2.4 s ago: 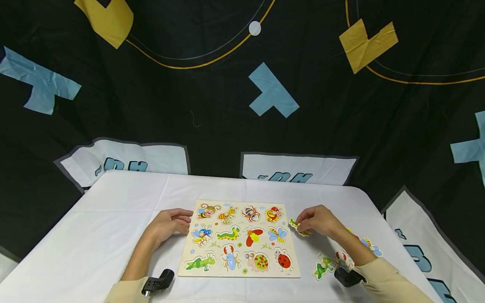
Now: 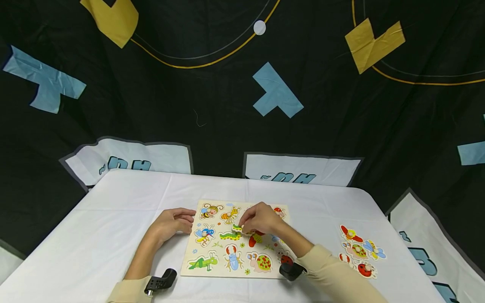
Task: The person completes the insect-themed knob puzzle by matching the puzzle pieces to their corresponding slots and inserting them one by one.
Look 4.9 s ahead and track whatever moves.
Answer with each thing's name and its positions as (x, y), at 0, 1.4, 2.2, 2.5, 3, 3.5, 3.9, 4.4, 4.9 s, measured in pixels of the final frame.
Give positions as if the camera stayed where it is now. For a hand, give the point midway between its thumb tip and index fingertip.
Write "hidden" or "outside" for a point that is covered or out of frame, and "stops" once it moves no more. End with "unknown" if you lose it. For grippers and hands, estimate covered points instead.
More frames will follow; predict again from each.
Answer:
green caterpillar puzzle piece: (242, 230) (228, 236) stops
right hand: (236, 227) (223, 233) (224, 235) (224, 234) (224, 235) (223, 234) (226, 232) (236, 229) (254, 224)

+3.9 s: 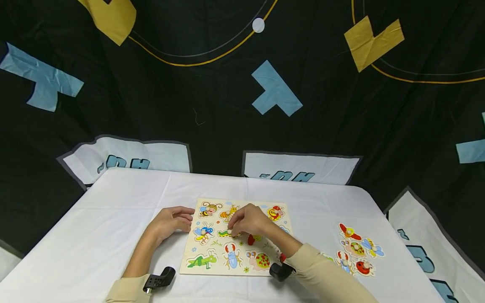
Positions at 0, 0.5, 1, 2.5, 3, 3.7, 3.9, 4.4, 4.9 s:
right hand: (225, 230) (234, 227) (252, 223) (310, 215) (327, 217) (336, 220) (336, 222) (339, 227) (340, 231)

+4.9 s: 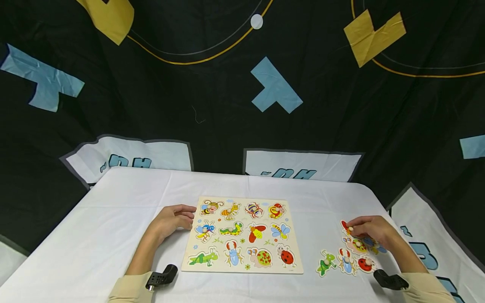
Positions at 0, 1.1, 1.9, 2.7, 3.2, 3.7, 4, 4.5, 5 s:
red-winged firefly puzzle piece: (351, 229) (350, 228) (342, 225) (329, 222) (317, 225) (305, 226) (296, 225) (284, 226) (273, 227)
right hand: (341, 228) (342, 227) (334, 223) (320, 220) (309, 221) (299, 222) (290, 221) (279, 221) (267, 223)

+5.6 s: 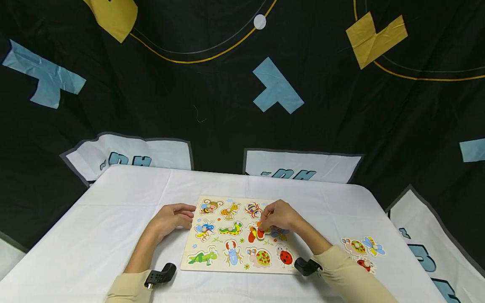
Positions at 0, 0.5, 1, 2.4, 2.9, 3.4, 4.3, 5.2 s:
right hand: (255, 225) (250, 227) (249, 229) (247, 230) (249, 230) (253, 229) (276, 217) (306, 213)

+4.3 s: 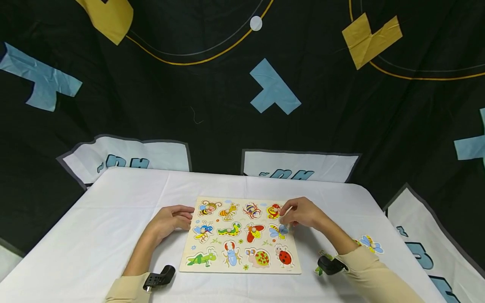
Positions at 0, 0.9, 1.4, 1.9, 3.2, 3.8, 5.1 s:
right hand: (274, 218) (304, 213) (322, 215) (337, 219) (362, 241) (362, 244) (363, 239)

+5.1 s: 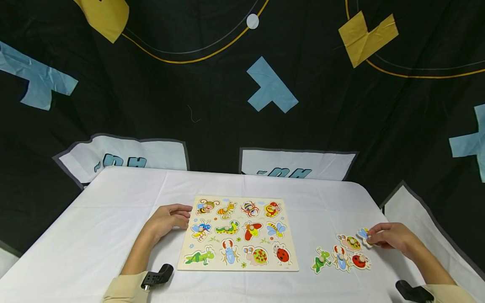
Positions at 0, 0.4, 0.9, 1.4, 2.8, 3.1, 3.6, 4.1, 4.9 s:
blue-winged yellow bee puzzle piece: (365, 237) (357, 232) (344, 227) (328, 221) (294, 221) (288, 223) (281, 227) (276, 228) (274, 228)
right hand: (360, 236) (352, 229) (338, 225) (322, 221) (290, 221) (284, 223) (278, 226) (273, 228) (271, 229)

